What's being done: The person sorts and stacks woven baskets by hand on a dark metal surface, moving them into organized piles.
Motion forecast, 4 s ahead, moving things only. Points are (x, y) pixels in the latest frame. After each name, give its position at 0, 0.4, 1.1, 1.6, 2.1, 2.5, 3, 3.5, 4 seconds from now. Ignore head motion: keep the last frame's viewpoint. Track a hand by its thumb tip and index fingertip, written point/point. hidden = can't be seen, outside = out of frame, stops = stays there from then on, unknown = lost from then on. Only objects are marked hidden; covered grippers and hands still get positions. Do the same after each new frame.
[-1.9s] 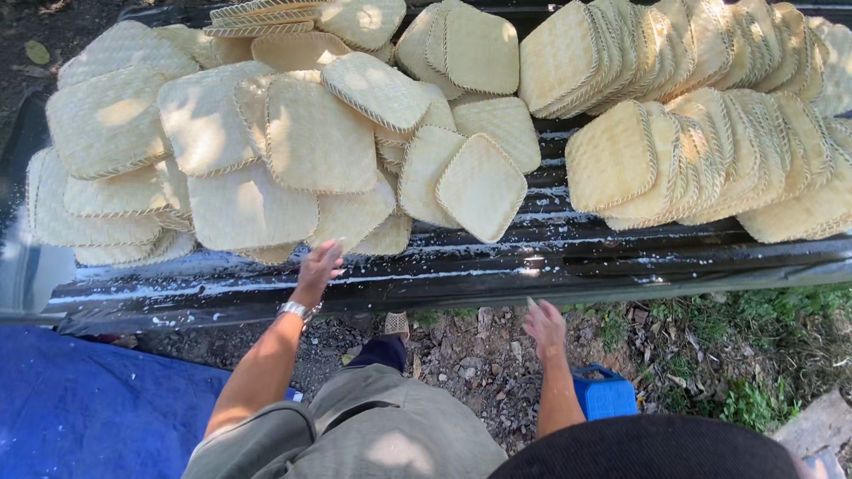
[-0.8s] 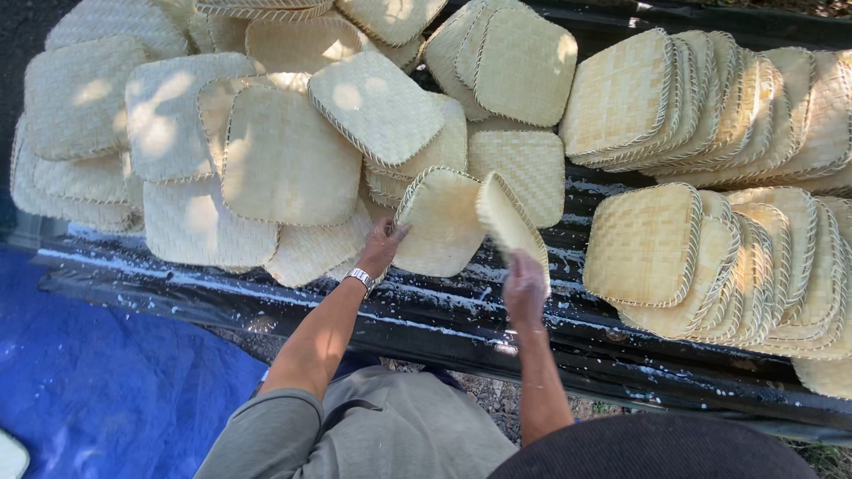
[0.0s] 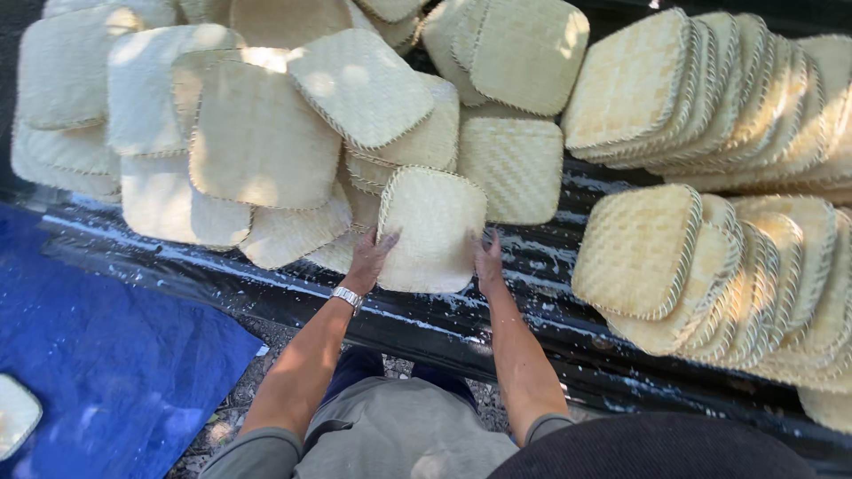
small pale woven square basket: (433, 230) (509, 265) (632, 303) (625, 291) (630, 274) stops
small woven square basket: (423, 224) (502, 254) (641, 294) (645, 289) (656, 275) stops
diagonal-weave square basket: (513, 169) (513, 169) (513, 169) (513, 169) (511, 171) (523, 193) (586, 287) (589, 298) (589, 298)
left hand: (398, 237)/(396, 224) (445, 247)/(451, 253) (556, 319)/(555, 296) (548, 311)/(552, 285) (442, 231)/(429, 224) (396, 173)/(393, 191) (407, 168)/(388, 153) (383, 156)/(365, 177) (394, 149)/(373, 94)
right hand: (472, 235)/(482, 230) (541, 285)/(555, 269) (615, 306)/(671, 301) (559, 278)/(579, 265) (528, 198)/(570, 193) (549, 224)/(569, 221) (602, 311)/(631, 310) (470, 158)/(465, 166) (452, 151)/(448, 148)

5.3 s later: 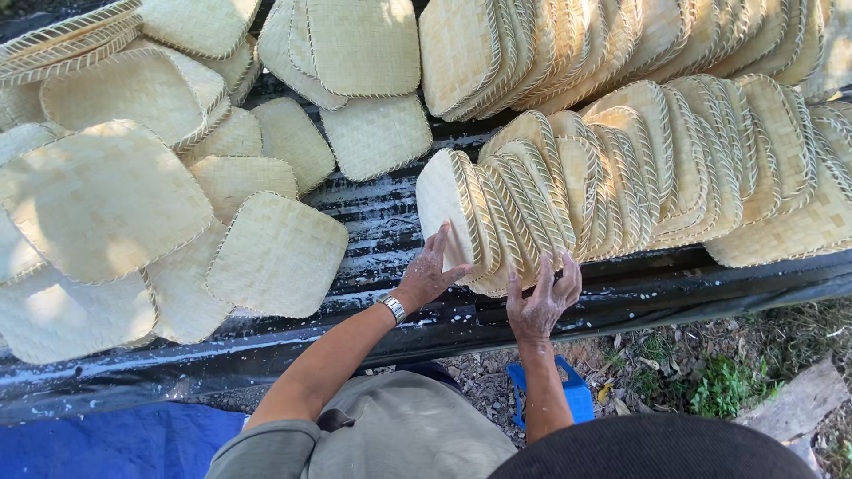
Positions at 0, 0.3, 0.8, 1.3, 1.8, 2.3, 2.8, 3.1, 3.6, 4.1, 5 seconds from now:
thick stack of woven baskets: (455, 217) (457, 218) (438, 226) (454, 226) (463, 225) (467, 232) (475, 241) stops
small stack of woven baskets: (350, 44) (350, 44) (350, 44) (350, 44) (350, 44) (350, 44) (350, 44) (339, 46) (314, 48) (302, 40) (346, 125)
left hand: (469, 271)/(441, 220) (458, 229)/(428, 190) (441, 187)/(442, 161) (439, 252)/(444, 215) (442, 251)/(445, 217) (427, 240)/(429, 226) (361, 205)/(354, 193) (294, 122)/(278, 103) (271, 66)/(251, 69) (268, 67)/(267, 74) (337, 153)/(338, 167)
right hand: (513, 272)/(543, 254) (510, 269)/(537, 254) (448, 267)/(463, 244) (449, 239)/(464, 217) (440, 245)/(450, 221) (379, 173)/(401, 152) (382, 101)/(391, 109) (383, 72)/(396, 82) (352, 52)/(381, 60) (320, 40)/(338, 38) (349, 92)/(372, 89)

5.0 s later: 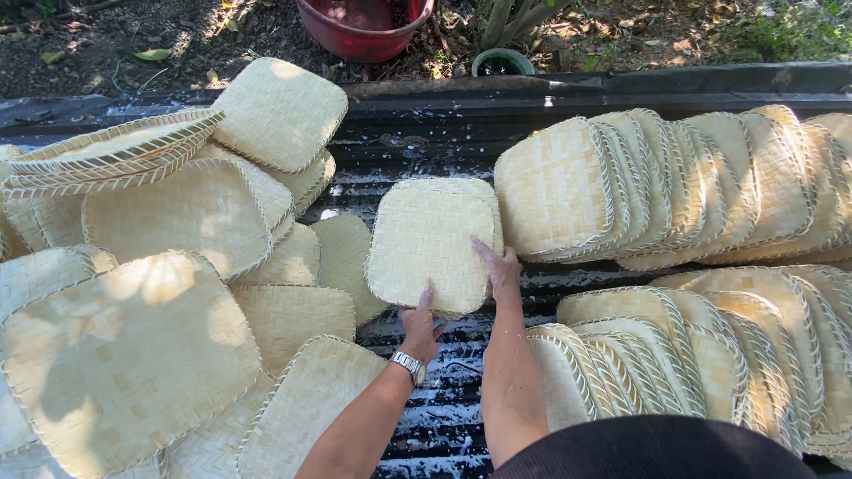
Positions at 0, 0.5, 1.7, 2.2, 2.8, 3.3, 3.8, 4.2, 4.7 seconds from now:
small stack of woven baskets: (433, 246) (460, 190) (421, 156) (343, 158) (371, 158) (473, 158) (513, 177) (505, 185) (492, 192)
pale flat woven basket: (441, 253) (478, 167) (471, 158) (380, 171) (407, 152) (500, 151) (568, 170) (573, 207) (573, 207)
left hand: (430, 286)/(421, 292) (452, 250)/(456, 248) (455, 211)/(406, 161) (370, 160)/(312, 142) (374, 192)/(343, 161) (483, 190)/(457, 158) (525, 224)/(516, 194) (481, 234)/(462, 202) (323, 340)/(303, 314)
right hand: (466, 238)/(480, 228) (483, 190)/(526, 177) (478, 178)/(476, 161) (386, 198)/(404, 170) (390, 200)/(415, 177) (490, 199)/(508, 174) (554, 218)/(595, 211) (503, 252)/(526, 244) (391, 350)/(408, 337)

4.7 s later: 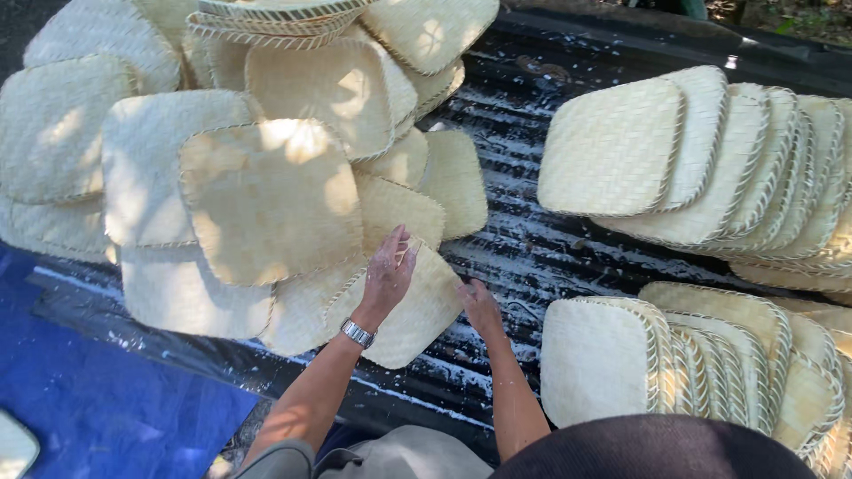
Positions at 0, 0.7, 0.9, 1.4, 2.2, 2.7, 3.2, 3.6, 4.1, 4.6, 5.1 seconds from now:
cream woven square basket: (398, 303) (407, 313) (371, 280) (293, 218) (315, 235) (195, 191) (181, 218) (314, 230) (560, 172) (628, 165) (621, 166)
large tan woven basket: (270, 201) (270, 201) (270, 201) (288, 201) (306, 227) (199, 195) (177, 213) (314, 228) (606, 166) (683, 145) (676, 140)
large whitish woven basket: (157, 166) (157, 166) (157, 166) (157, 166) (157, 166) (196, 203) (172, 208) (316, 227) (629, 157) (710, 141) (700, 134)
whitish woven square basket: (193, 290) (193, 290) (193, 290) (193, 290) (193, 290) (193, 290) (193, 290) (217, 330) (223, 341) (230, 338) (236, 338)
left hand: (414, 250)/(403, 221) (373, 301)/(354, 276) (328, 281)/(308, 264) (253, 218)/(209, 203) (269, 243)/(232, 217) (165, 194)/(140, 185) (138, 231)/(150, 230) (187, 263)/(152, 241) (218, 326)/(182, 266) (218, 322)/(186, 279) (228, 323)/(208, 284)
right hand: (460, 282)/(475, 276) (454, 290)/(473, 273) (425, 237)/(454, 216) (357, 203)/(364, 192) (386, 228)/(391, 212) (258, 195)/(274, 181) (229, 238)/(247, 202) (389, 272)/(414, 221) (575, 192)/(612, 166) (634, 170)/(724, 151) (623, 166)/(685, 124)

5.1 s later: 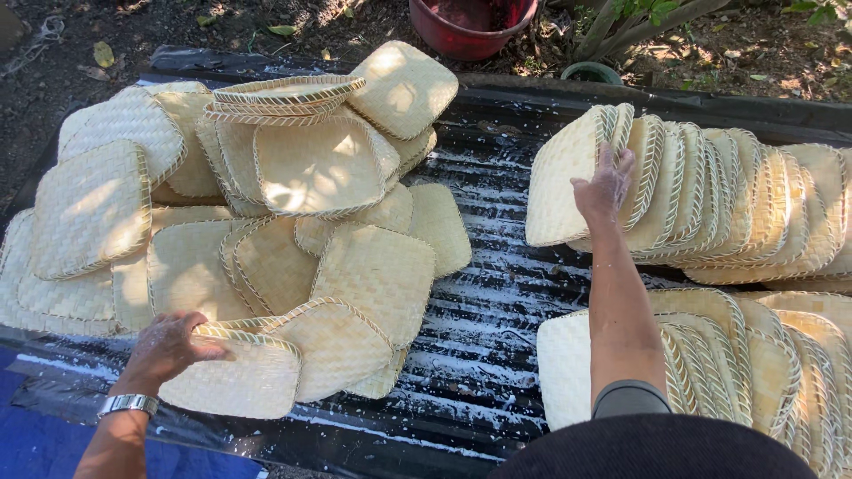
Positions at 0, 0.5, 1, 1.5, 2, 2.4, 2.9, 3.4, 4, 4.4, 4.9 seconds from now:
cream woven square basket: (568, 178) (573, 176) (577, 178) (567, 159) (533, 180) (513, 176) stops
large tan woven basket: (606, 150) (613, 148) (620, 151) (618, 153) (598, 156) (581, 173) stops
large whitish woven basket: (622, 142) (631, 142) (638, 144) (636, 150) (624, 163) (624, 163) hidden hidden hidden hidden hidden
whitish woven square basket: (233, 374) (232, 376) (234, 370) (236, 367) (231, 379) (232, 387) (221, 397) (215, 403) (264, 321) (369, 303) (541, 369)
yellowish woven square basket: (329, 349) (329, 349) (329, 349) (329, 349) (329, 349) (329, 349) (324, 344) (371, 322) (386, 290) (390, 297) (538, 328)
left hand: (225, 358)/(204, 323) (224, 358)/(200, 323) (226, 356)/(202, 322) (229, 356)/(206, 323) (224, 367)/(203, 346) (220, 374)/(196, 347) (217, 368)/(189, 348) (213, 379)/(178, 366) (235, 327)/(236, 325) (303, 324)/(314, 321) (459, 349)/(462, 337)
right hand: (571, 179)/(612, 140) (583, 182)/(621, 138) (589, 178)/(644, 141) (588, 152)/(612, 129) (543, 177)/(567, 143) (448, 247)/(457, 237) (351, 356)/(357, 326) (419, 319)/(421, 308) (445, 308)/(445, 282) (447, 321)/(449, 292) (581, 339)/(588, 314)

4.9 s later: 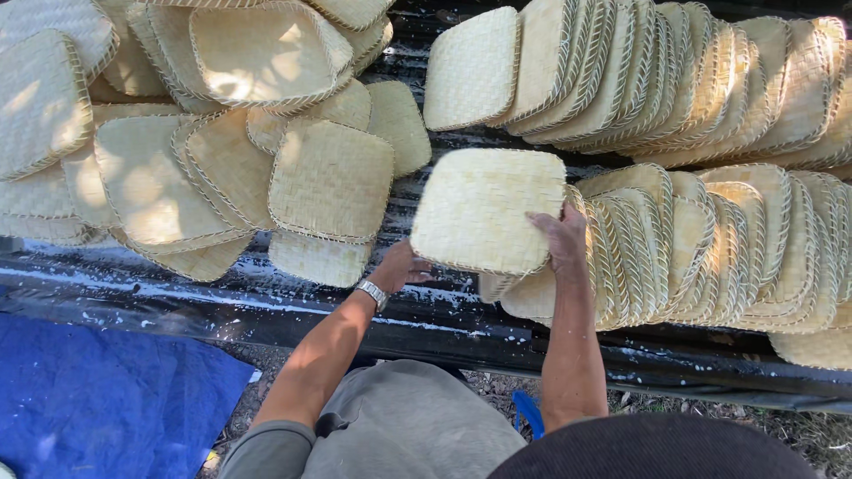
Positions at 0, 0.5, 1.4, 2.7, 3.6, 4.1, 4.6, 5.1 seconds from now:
whitish woven square basket: (495, 253) (530, 262) (540, 253) (545, 238) (545, 238) hidden hidden hidden
yellowish woven square basket: (489, 210) (520, 219) (507, 243) (511, 231) stops
tan woven square basket: (332, 181) (332, 181) (332, 181) (332, 181) (348, 195) (453, 133) (463, 39) (504, 37)
left hand: (423, 250)/(426, 241) (471, 232)/(447, 222) (501, 246)/(481, 214) (397, 222)/(377, 203) (312, 222)/(301, 221) (249, 105)/(207, 106) (296, 185)/(263, 174) (289, 205)/(269, 195)
right hand: (529, 216)/(537, 195) (538, 231)/(591, 195) (562, 341)/(568, 337) (451, 301)/(456, 288) (395, 214)/(399, 213) (482, 162)/(515, 157) (478, 52)/(523, 34) (509, 61)/(541, 16)

